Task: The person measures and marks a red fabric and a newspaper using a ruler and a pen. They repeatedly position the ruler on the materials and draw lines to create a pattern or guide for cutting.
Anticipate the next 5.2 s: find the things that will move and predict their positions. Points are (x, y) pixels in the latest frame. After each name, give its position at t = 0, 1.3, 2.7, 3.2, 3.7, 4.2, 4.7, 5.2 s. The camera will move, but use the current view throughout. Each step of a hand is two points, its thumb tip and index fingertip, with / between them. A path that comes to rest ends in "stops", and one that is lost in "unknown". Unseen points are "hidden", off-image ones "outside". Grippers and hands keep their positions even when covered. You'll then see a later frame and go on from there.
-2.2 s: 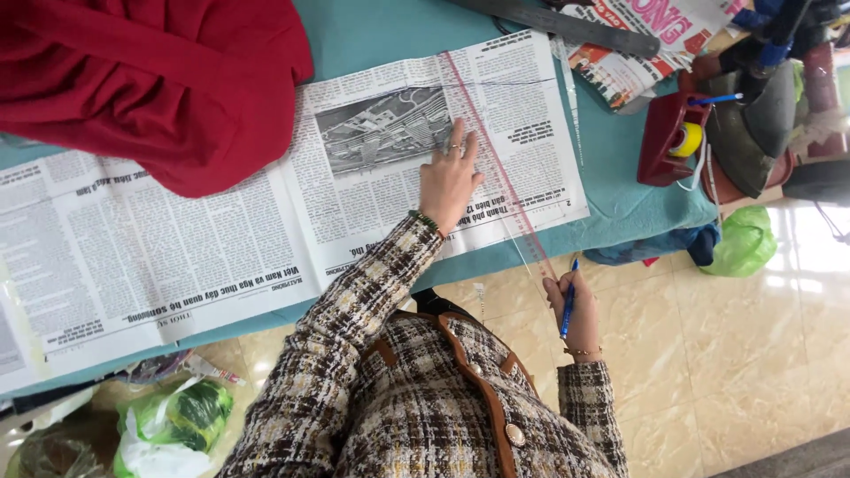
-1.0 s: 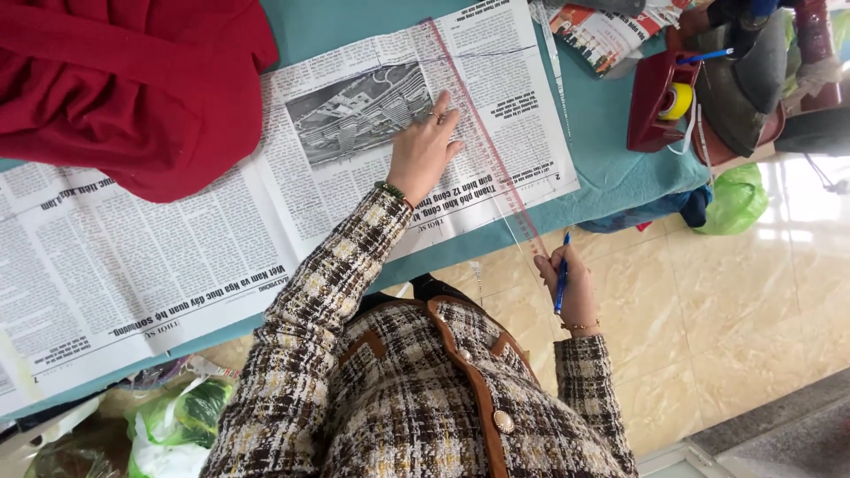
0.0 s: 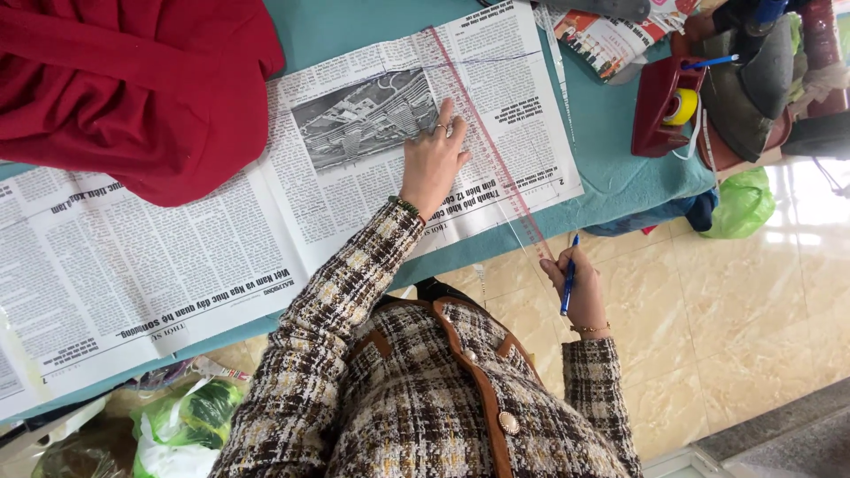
clear ruler with red markings: (507, 200) (508, 198) (510, 205) (512, 205) (478, 221) stops
blue ballpoint pen: (568, 276) (607, 245) (556, 182) (615, 243) (535, 288) (530, 286) (543, 282) (506, 105)
left hand: (467, 152)/(457, 122) (489, 159)/(460, 123) (492, 162)/(468, 110) (492, 160)/(465, 109) (454, 170)/(429, 127) stops
right hand: (542, 263)/(562, 269) (595, 219)/(589, 213) (538, 178)/(538, 180) (600, 224)/(589, 228) (495, 289)/(513, 258) (491, 288)/(511, 257) (503, 276)/(514, 252) (509, 102)/(494, 99)

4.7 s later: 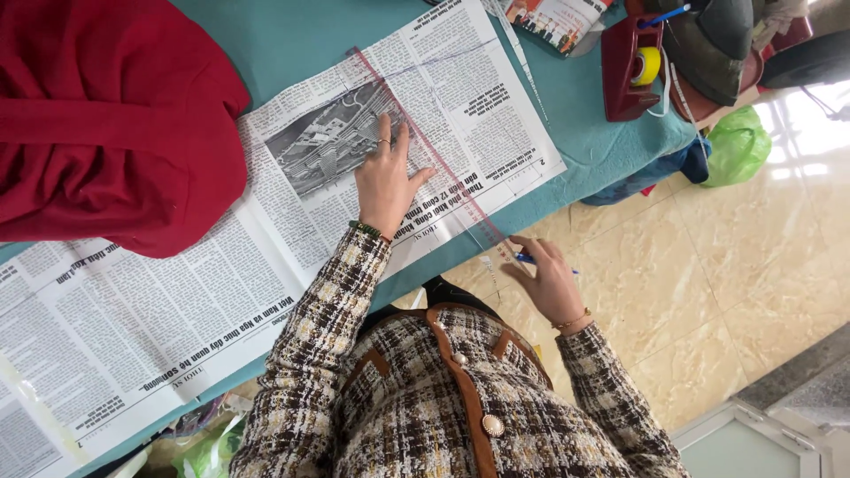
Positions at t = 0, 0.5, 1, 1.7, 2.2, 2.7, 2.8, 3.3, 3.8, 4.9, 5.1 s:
clear ruler with red markings: (466, 211) (468, 214) (466, 214) (467, 212) (440, 232) stops
blue ballpoint pen: (542, 263) (468, 98) (412, 79) (567, 239) (501, 288) (504, 286) (503, 286) (526, 218) (390, 94) (484, 245) (484, 245)
left hand: (435, 167)/(402, 127) (436, 168)/(402, 127) (438, 167)/(404, 120) (434, 167)/(402, 127) (412, 180)/(384, 142) (411, 181)/(383, 143) (411, 180)/(382, 142) (412, 181)/(382, 143) (413, 180)/(379, 136) (415, 183)/(383, 144) (416, 182)/(383, 144)
right hand: (502, 264)/(509, 239) (470, 95)/(456, 94) (405, 82)/(399, 74) (549, 235)/(541, 237) (477, 290)/(479, 268) (478, 283)/(480, 266) (477, 283)/(477, 267) (509, 212)/(499, 202) (390, 93)/(383, 84) (480, 248)/(475, 243) (477, 245)/(474, 242)

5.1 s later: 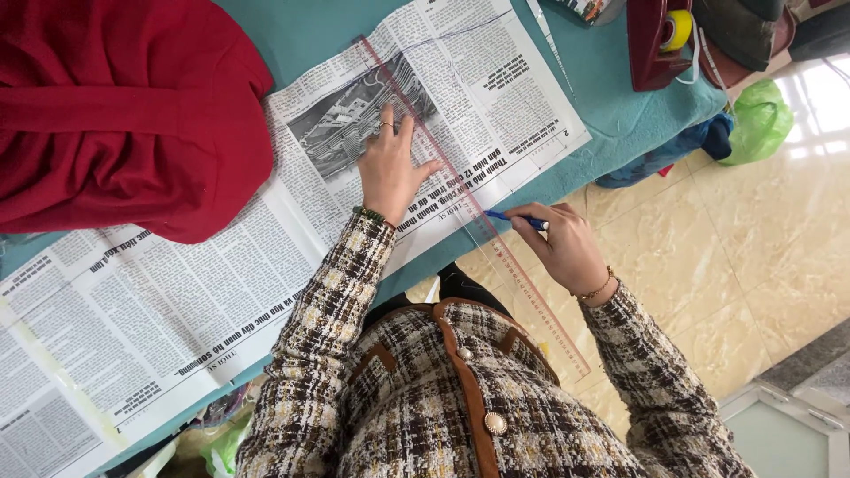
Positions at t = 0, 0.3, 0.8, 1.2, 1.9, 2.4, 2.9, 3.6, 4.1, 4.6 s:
clear ruler with red markings: (470, 208) (470, 212) (460, 225) (450, 234) (442, 235) (442, 235) (443, 234) (444, 238) (444, 240) (448, 225)
blue ballpoint pen: (515, 219) (475, 168) (526, 198) (520, 237) (488, 235) (496, 239) (496, 238) (427, 145) (400, 79) (505, 300)
left hand: (441, 160)/(407, 122) (441, 162)/(406, 124) (432, 177)/(393, 134) (424, 187)/(388, 142) (421, 189)/(388, 142) (422, 188)/(388, 140) (422, 186)/(387, 140) (423, 188)/(388, 140) (420, 186)/(387, 139) (437, 175)/(403, 121)
right hand: (508, 219)/(505, 217) (461, 162)/(468, 172) (522, 191)/(517, 194) (532, 231)/(516, 231) (495, 239)/(487, 231) (503, 239)/(494, 235) (502, 234)/(493, 233) (406, 131)/(421, 139) (393, 77)/(397, 77) (460, 295)/(465, 256)

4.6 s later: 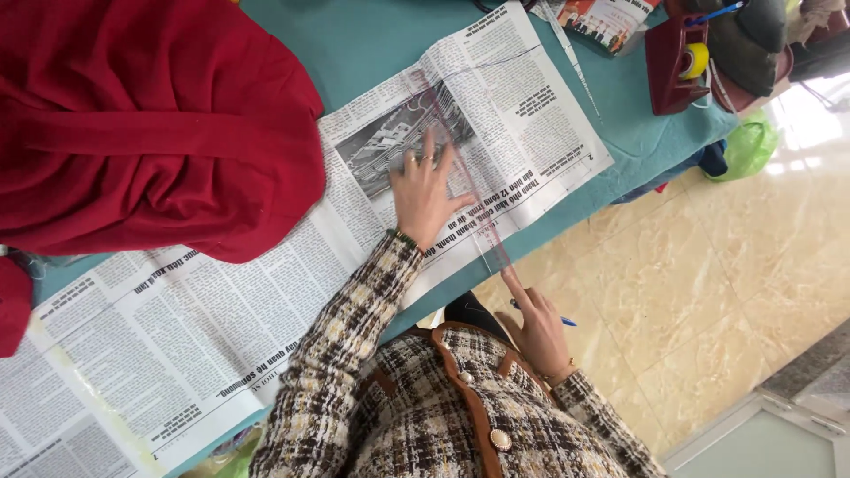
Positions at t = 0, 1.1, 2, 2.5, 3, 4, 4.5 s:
clear ruler with red markings: (489, 242) (559, 161) (490, 198) (488, 202) (499, 202) (549, 205) (595, 177)
blue ballpoint pen: (545, 313) (593, 260) (537, 269) (540, 272) (552, 266) (596, 257) (637, 235)
left hand: (480, 194)/(447, 143) (302, 235)/(260, 222) (230, 257)/(227, 263) (256, 248)/(248, 251) (261, 238)/(241, 223) (493, 184)/(482, 150) (568, 129)/(552, 88)
right hand: (498, 309)/(504, 272) (571, 258)/(593, 219) (509, 268)/(523, 230) (513, 272)/(523, 234) (524, 268)/(533, 230) (567, 259)/(577, 223) (602, 236)/(618, 202)

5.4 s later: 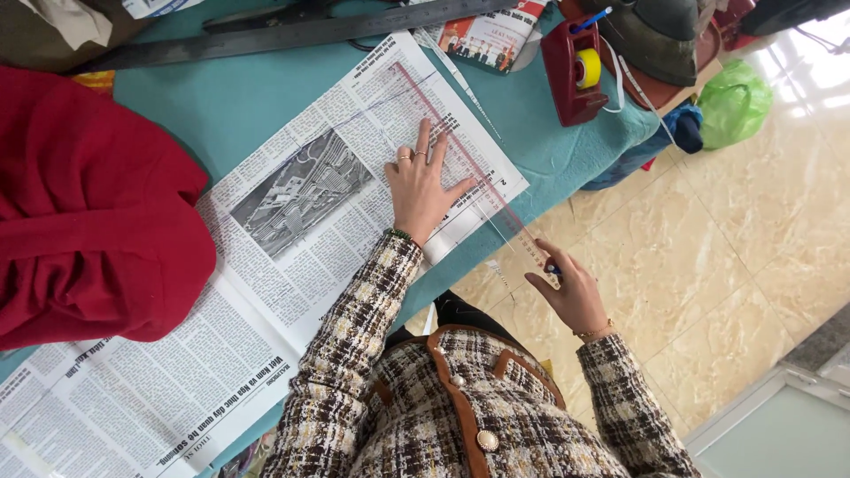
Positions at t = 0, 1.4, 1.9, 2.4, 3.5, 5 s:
blue ballpoint pen: (554, 270) (573, 266) (585, 230) (470, 99) (478, 111) (453, 82)
right hand: (524, 277)/(536, 242) (526, 271)/(535, 236) (565, 215)/(559, 198) (483, 100)/(469, 90) (484, 116)/(472, 102) (461, 85)/(447, 72)

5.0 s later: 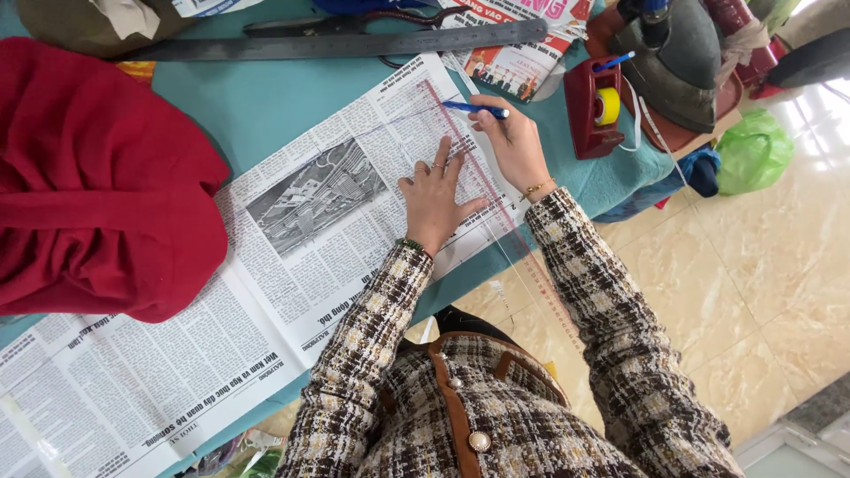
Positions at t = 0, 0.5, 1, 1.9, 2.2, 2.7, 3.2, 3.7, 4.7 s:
clear ruler with red markings: (514, 240) (514, 245) (518, 249) (516, 249) (491, 270) (482, 258) (483, 255) stops
blue ballpoint pen: (475, 108) (494, 140) (549, 226) (485, 129) (553, 206) (534, 248) (529, 243) (533, 242) (429, 99)
left hand: (490, 202)/(459, 157) (490, 202)/(459, 158) (494, 200)/(462, 158) (489, 205)/(457, 157) (460, 222)/(431, 178) (452, 217)/(423, 172) (456, 210)/(424, 168) stops
right hand: (483, 111)/(471, 97) (497, 145)/(487, 134) (549, 227)/(537, 220) (487, 123)/(484, 131) (565, 200)/(543, 200) (552, 247)/(533, 243) (544, 243)/(527, 237) (547, 238)/(530, 235) (428, 95)/(426, 104)

